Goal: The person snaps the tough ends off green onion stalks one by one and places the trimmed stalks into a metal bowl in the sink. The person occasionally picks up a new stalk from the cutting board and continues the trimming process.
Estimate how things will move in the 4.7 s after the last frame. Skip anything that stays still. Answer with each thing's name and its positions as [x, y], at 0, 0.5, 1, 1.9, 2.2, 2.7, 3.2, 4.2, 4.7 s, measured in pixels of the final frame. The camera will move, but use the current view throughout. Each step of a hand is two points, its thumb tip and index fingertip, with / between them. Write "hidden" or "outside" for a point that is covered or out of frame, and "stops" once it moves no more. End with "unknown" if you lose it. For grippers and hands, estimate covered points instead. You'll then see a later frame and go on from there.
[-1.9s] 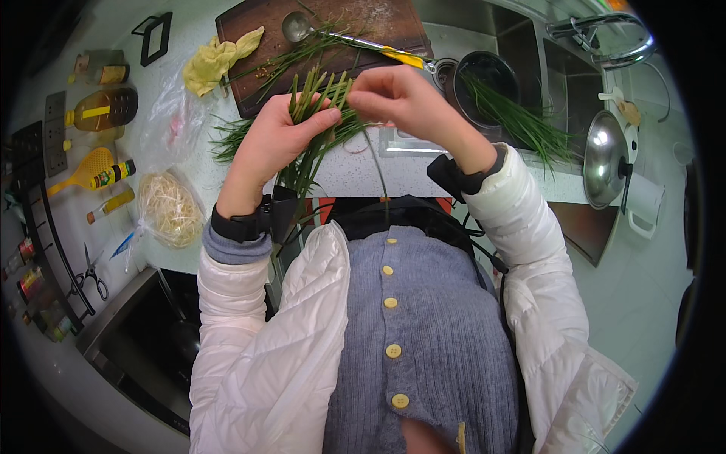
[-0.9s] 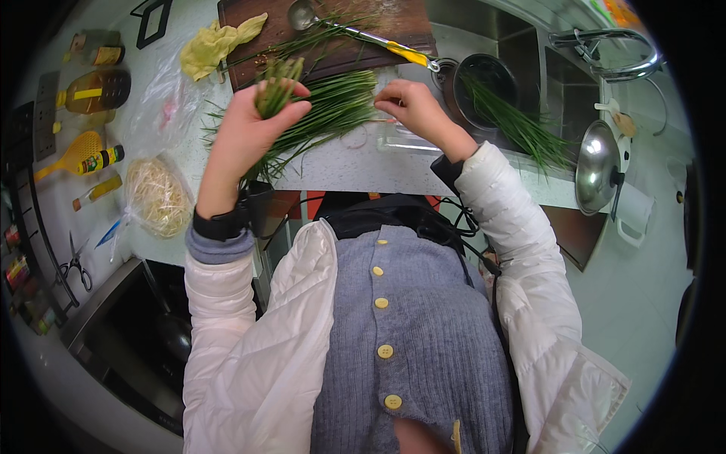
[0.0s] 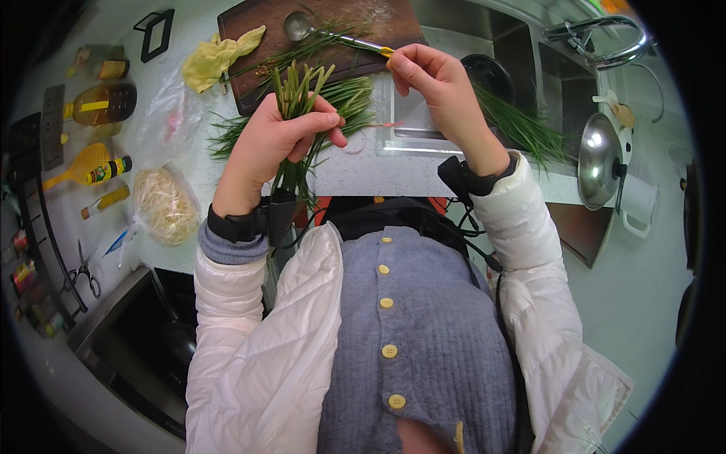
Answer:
bunch of green onion stalks: [295, 113] [305, 115] [246, 122] [309, 111] [309, 113] [289, 112] [299, 115] [288, 117] [238, 132]
left hand: [334, 114]/[337, 118] [344, 118]/[340, 120] [274, 100]/[284, 114] [339, 125]/[336, 116] [337, 124]/[334, 119] [323, 107]/[322, 109] [335, 112]/[335, 114] [312, 109]/[316, 110] [260, 108]/[265, 114]
right hand: [389, 62]/[384, 73] [357, 95]/[354, 101] [384, 106]/[386, 106] [366, 107]/[367, 109] [357, 102]/[355, 100] [340, 104]/[335, 103] [354, 84]/[342, 88] [352, 84]/[351, 91] [381, 107]/[377, 99]

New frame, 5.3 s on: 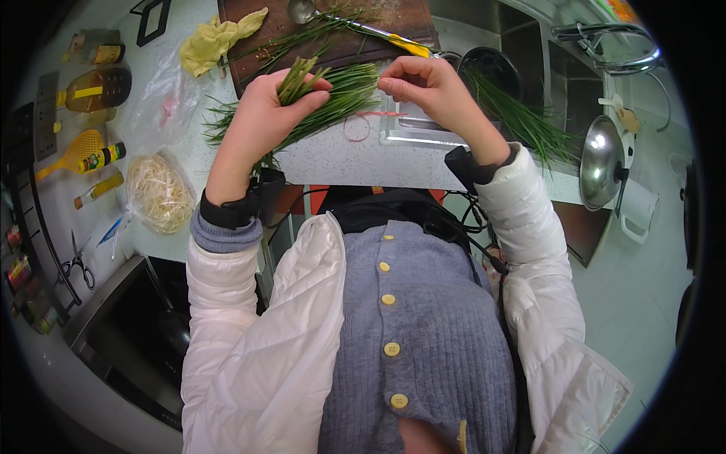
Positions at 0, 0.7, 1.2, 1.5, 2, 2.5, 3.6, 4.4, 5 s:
bunch of green onion stalks: [288, 96] [296, 102] [276, 111] [286, 106] [259, 111] [298, 99] [302, 110] [280, 119] [243, 123]
left hand: [323, 95]/[322, 90] [337, 102]/[336, 105] [307, 100]/[315, 104] [318, 89]/[326, 94] [286, 94]/[294, 103] [335, 111]/[330, 104] [338, 104]/[342, 104] [312, 91]/[324, 92] [276, 105]/[276, 113]
right hand: [383, 86]/[382, 87] [373, 80]/[369, 85] [352, 60]/[345, 42] [348, 69]/[339, 67] [376, 97]/[376, 91] [372, 103]/[374, 107] [359, 100]/[349, 99] [372, 86]/[362, 73] [364, 102]/[359, 96]

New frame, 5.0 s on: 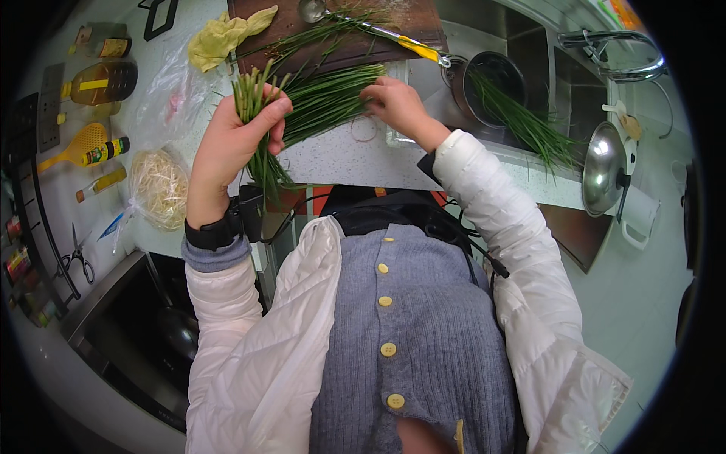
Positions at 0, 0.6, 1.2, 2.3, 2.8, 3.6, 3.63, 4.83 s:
bunch of green onion stalks: [253, 119] [335, 90] [318, 103] [305, 96] [258, 104] [307, 102] [307, 103] [276, 106]
left hand: [286, 101]/[286, 110] [368, 110]/[365, 97] [363, 106]/[361, 100] [339, 83]/[348, 95] [289, 87]/[292, 92] [347, 102]/[344, 102] [345, 102]/[342, 101] [301, 99]/[302, 105]
right hand: [371, 103]/[366, 97] [387, 109]/[385, 98] [387, 100]/[381, 91] [388, 51]/[386, 54] [390, 108]/[390, 100] [379, 74]/[374, 82] [377, 74]/[372, 81] [380, 97]/[379, 95]

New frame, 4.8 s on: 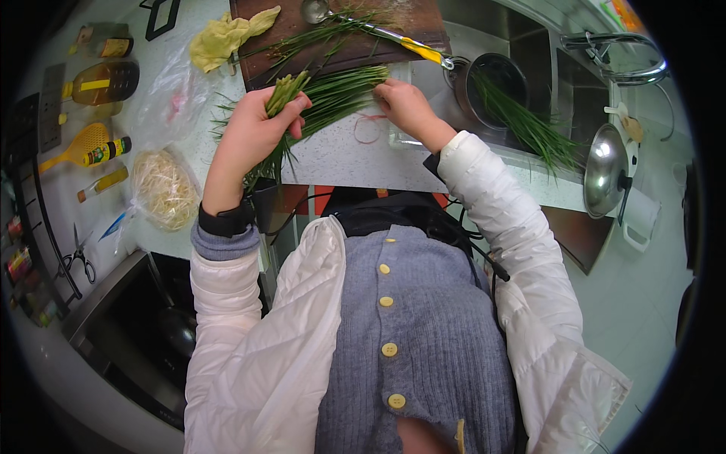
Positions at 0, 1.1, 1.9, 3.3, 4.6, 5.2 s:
bunch of green onion stalks: [279, 108] [317, 100] [120, 171] [320, 88] [328, 87] [318, 93]
left hand: [304, 101]/[305, 107] [349, 109]/[345, 108] [49, 174]/[73, 157] [359, 105]/[353, 96] [353, 108]/[350, 92] [357, 104]/[350, 104]
right hand: [383, 99]/[381, 97] [379, 80]/[376, 83] [391, 91]/[390, 88] [400, 75]/[386, 58] [387, 91]/[389, 88] [372, 96]/[372, 92]

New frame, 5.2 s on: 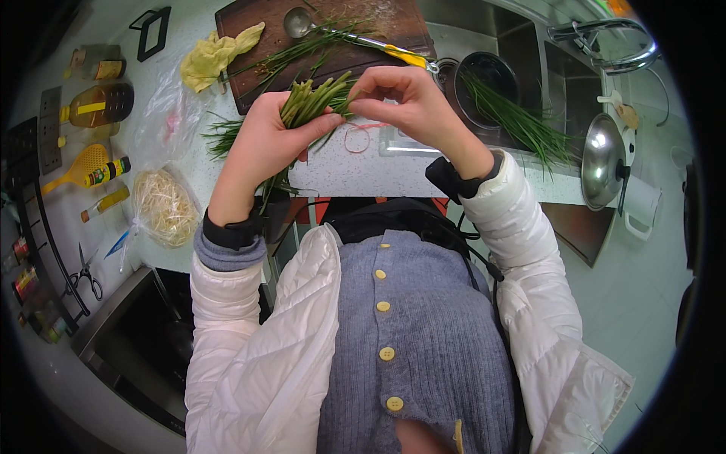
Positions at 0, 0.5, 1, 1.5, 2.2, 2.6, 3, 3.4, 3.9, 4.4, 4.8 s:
bunch of green onion stalks: [301, 111] [227, 123] [258, 113] [306, 105] [282, 110] [234, 120] [272, 113] [326, 87] [264, 105] [309, 101] [300, 98]
left hand: [339, 120]/[333, 119] [255, 118]/[254, 122] [289, 110]/[287, 109] [338, 115]/[332, 108] [311, 113]/[306, 115] [261, 119]/[257, 118] [301, 116]/[295, 112] [335, 99]/[332, 92] [291, 104]/[283, 103] [335, 114]/[330, 103] [330, 105]/[324, 102]
right hand: [354, 109]/[354, 106] [365, 60]/[366, 48] [363, 97]/[363, 93] [362, 99]/[363, 103] [345, 93]/[341, 91] [373, 70]/[373, 59] [367, 83]/[371, 77] [370, 73]/[369, 72] [363, 78]/[364, 81] [364, 70]/[362, 82] [346, 85]/[345, 88]

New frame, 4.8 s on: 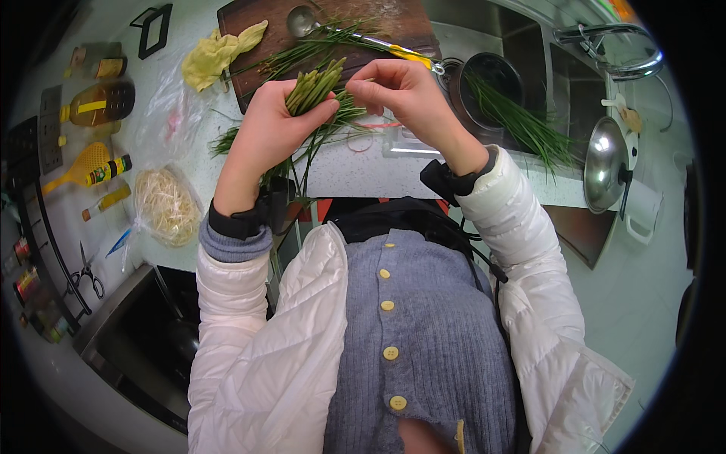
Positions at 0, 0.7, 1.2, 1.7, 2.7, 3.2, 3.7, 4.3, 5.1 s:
bunch of green onion stalks: [304, 100] [177, 135] [327, 111] [351, 97] [578, 106] [515, 103] [513, 104] [508, 120] [505, 122]
left hand: [335, 108]/[329, 104] [194, 106]/[201, 85] [354, 120]/[344, 106] [393, 74]/[393, 79] [575, 76]/[558, 47] [274, 106]/[271, 92] [284, 125]/[278, 111] [302, 126]/[296, 111] [313, 123]/[310, 110]
right hand: [351, 87]/[350, 90] [383, 134]/[384, 129] [391, 118]/[392, 113] [463, 61]/[446, 49] [575, 130]/[575, 110] [505, 110]/[508, 82] [490, 115]/[477, 92] [488, 107]/[476, 81] [498, 113]/[475, 89]

